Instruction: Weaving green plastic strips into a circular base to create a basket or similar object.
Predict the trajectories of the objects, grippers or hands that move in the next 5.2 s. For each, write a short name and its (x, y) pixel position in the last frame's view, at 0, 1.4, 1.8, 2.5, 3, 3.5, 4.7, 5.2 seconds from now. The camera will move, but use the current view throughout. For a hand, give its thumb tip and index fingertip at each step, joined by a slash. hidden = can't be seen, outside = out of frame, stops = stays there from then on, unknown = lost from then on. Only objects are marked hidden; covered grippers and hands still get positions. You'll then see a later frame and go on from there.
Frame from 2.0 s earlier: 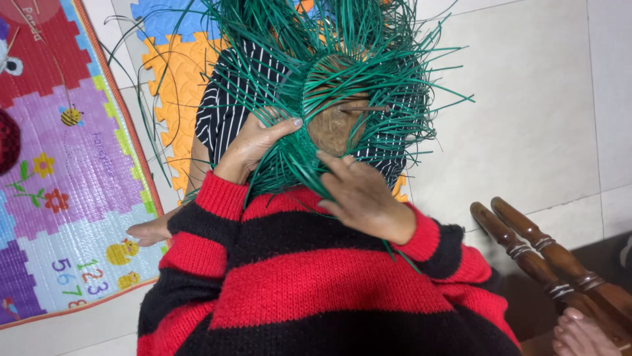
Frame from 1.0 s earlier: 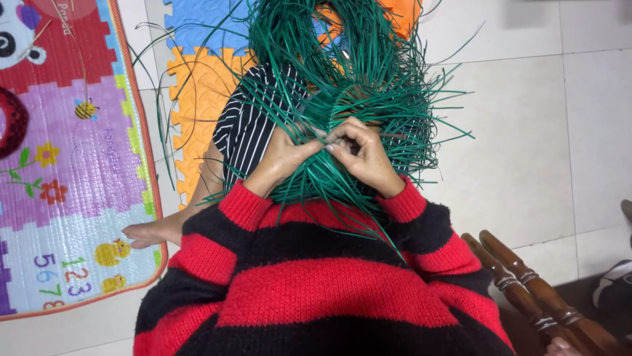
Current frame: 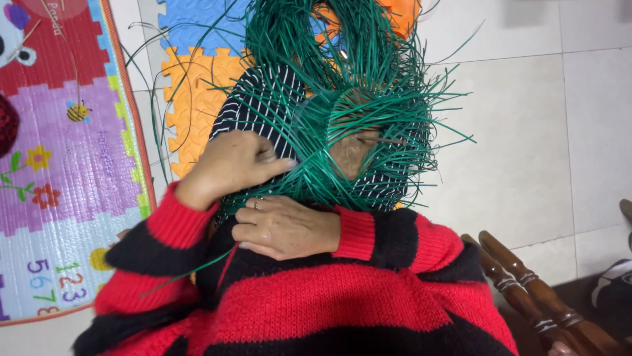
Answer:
green woven basket on wooden mold: (341, 138) (335, 140) (336, 139) (333, 140) (330, 145) (340, 139) stops
left hand: (289, 166)/(266, 170) (309, 139)/(304, 143) (285, 125)/(276, 130) unknown
right hand: (241, 244)/(240, 235) (317, 144)/(317, 153) (318, 144)/(314, 151) (316, 146)/(317, 152) (258, 229)/(255, 216) (295, 257)/(306, 252) (334, 166)/(327, 154) (323, 173)/(318, 150)

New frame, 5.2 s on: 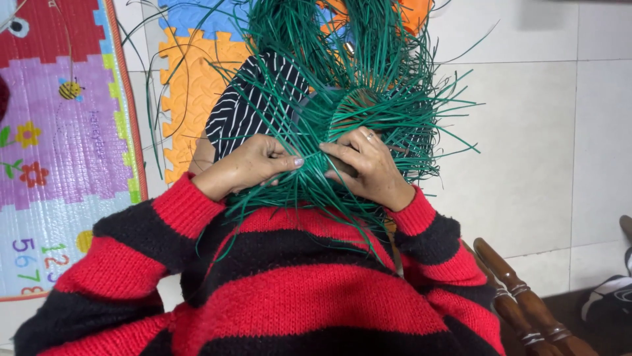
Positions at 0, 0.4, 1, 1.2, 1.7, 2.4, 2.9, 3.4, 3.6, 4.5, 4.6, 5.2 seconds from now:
right hand: (323, 169)/(320, 146) (324, 170)/(322, 146) (320, 171)/(313, 156) (314, 151)/(313, 153) (318, 158)/(322, 132) (306, 158)/(317, 141) (308, 162)/(321, 144) (305, 154)/(318, 139) (306, 155)/(321, 142) (305, 152)/(317, 143) (307, 152)/(314, 143) (309, 154)/(309, 153)

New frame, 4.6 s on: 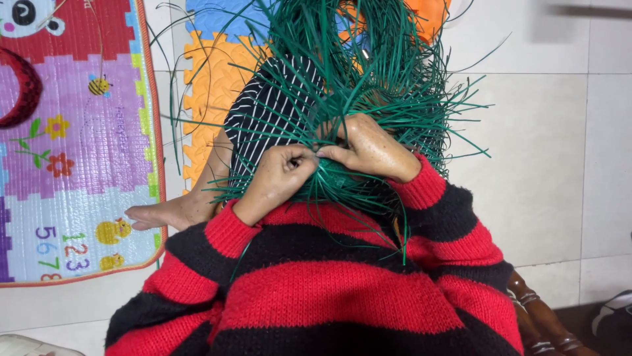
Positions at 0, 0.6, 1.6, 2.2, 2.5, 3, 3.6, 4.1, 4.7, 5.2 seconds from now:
left hand: (310, 166)/(315, 167) (311, 166)/(317, 164) (307, 159)/(312, 159) (316, 158)/(314, 162) (313, 156)/(317, 161) (320, 154)/(316, 161) (322, 159)/(319, 163) (325, 154)/(314, 170) (321, 159)/(312, 165) (324, 153)/(323, 159)
right hand: (324, 158)/(331, 150) (326, 161)/(326, 160) (326, 164)/(340, 158) (330, 151)/(340, 145) (331, 161)/(335, 155) (327, 142)/(337, 136) (335, 153)/(338, 151) (333, 149)/(342, 146) (329, 135)/(339, 137) (339, 158)/(347, 155)

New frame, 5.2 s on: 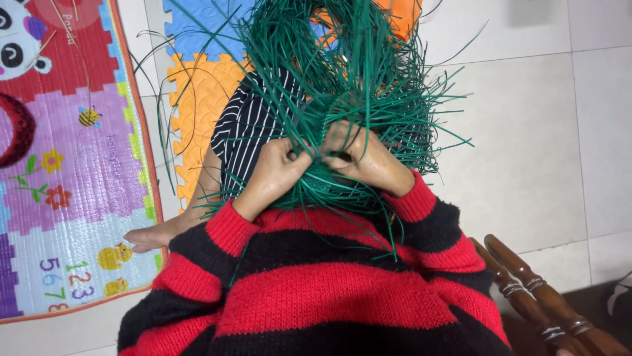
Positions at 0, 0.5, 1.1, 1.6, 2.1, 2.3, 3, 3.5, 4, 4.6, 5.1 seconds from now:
left hand: (307, 155)/(307, 161) (311, 152)/(308, 161) (313, 150)/(306, 160) (318, 151)/(310, 160) (314, 149)/(308, 158) (314, 146)/(313, 152) (314, 145)/(310, 143) (318, 145)/(315, 153) (313, 139)/(305, 152) (318, 142)/(312, 149) (317, 127)/(319, 145)
right hand: (319, 159)/(327, 155) (314, 142)/(324, 137) (321, 147)/(325, 143) (319, 141)/(323, 141) (318, 141)/(321, 135) (318, 128)/(321, 126) (295, 201)/(303, 144) (305, 146)/(299, 108) (460, 229)/(460, 229) (347, 170)/(340, 138) (328, 184)/(328, 179)

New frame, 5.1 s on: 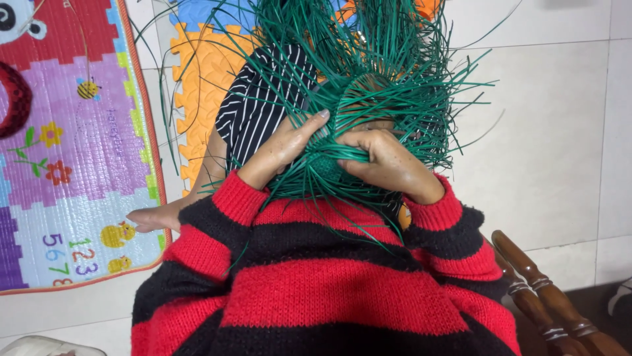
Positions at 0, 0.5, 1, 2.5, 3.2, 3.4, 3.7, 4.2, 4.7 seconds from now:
left hand: (330, 107)/(331, 126) (327, 113)/(323, 137) (336, 137)/(330, 135) (337, 139)/(333, 136) (337, 138)/(333, 132) (334, 140)/(332, 135) (334, 130)/(330, 132) (345, 131)/(338, 126) (343, 136)/(335, 135)
right hand: (339, 168)/(339, 163) (344, 204)/(357, 206) (361, 156)/(352, 147) (335, 99)/(320, 103) (344, 141)/(339, 128) (342, 140)/(339, 129) (347, 142)/(353, 139) (351, 138)/(358, 124) (364, 145)/(370, 135)

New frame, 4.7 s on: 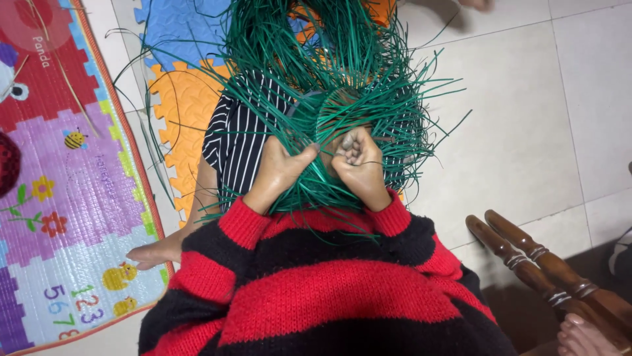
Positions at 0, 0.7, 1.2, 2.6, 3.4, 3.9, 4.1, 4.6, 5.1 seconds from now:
left hand: (318, 151)/(311, 152) (316, 145)/(313, 139) (314, 142)/(305, 144) (312, 145)/(309, 146) (296, 166)/(297, 165) (296, 171)/(299, 168) (295, 171)/(298, 168) (294, 171)/(298, 167) (290, 173)/(290, 172)
right hand: (340, 156)/(344, 147) (403, 193)/(417, 193) (258, 226)/(261, 234) (252, 225)/(251, 238) (296, 211)/(289, 204) (327, 170)/(325, 148) (363, 130)/(341, 128) (316, 157)/(314, 151) (306, 176)/(314, 156)

